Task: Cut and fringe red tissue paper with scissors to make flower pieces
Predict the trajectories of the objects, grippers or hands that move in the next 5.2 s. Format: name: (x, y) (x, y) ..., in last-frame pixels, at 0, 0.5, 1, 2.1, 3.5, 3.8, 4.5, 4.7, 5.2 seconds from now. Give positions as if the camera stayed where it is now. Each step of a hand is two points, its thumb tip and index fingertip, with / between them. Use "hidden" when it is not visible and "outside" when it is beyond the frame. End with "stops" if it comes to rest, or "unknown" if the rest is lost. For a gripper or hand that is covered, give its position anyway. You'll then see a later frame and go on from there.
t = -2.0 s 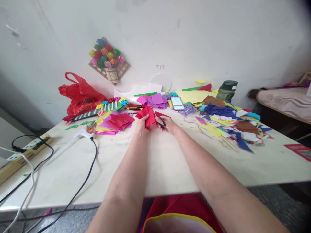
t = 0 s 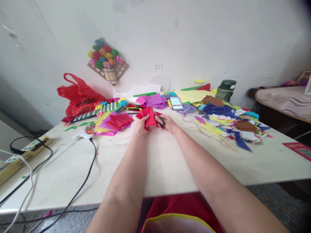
black-handled scissors: (158, 120) (158, 120) (159, 119) (161, 119) (164, 117) (165, 116) (162, 123) (163, 128) (163, 128)
right hand: (155, 116)/(157, 121) (154, 117)/(157, 121) (155, 115)/(157, 121) (157, 115)/(156, 120) (160, 113)/(158, 116) (160, 116)/(163, 116) (164, 126)/(164, 125) (162, 115)/(163, 118) (159, 115)/(161, 118)

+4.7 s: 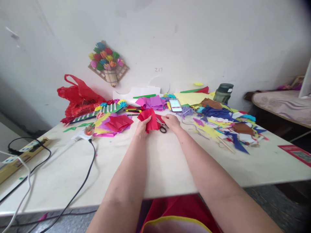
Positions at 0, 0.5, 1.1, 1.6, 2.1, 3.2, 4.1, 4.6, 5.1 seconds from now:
red tissue paper: (149, 119) (152, 118) (155, 117) (158, 118) (158, 120) stops
right hand: (162, 117)/(162, 120) (158, 117)/(160, 120) (164, 117)/(166, 120) (159, 116)/(161, 114) (159, 118)/(161, 116) stops

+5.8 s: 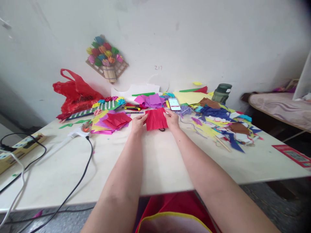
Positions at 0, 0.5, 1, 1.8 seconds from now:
left hand: (149, 115)/(149, 115) (147, 113)/(147, 115) (146, 115)/(146, 113) (137, 118)/(135, 108)
right hand: (164, 113)/(163, 109) (166, 111)/(164, 112) (169, 111)/(167, 111) (174, 116)/(174, 109)

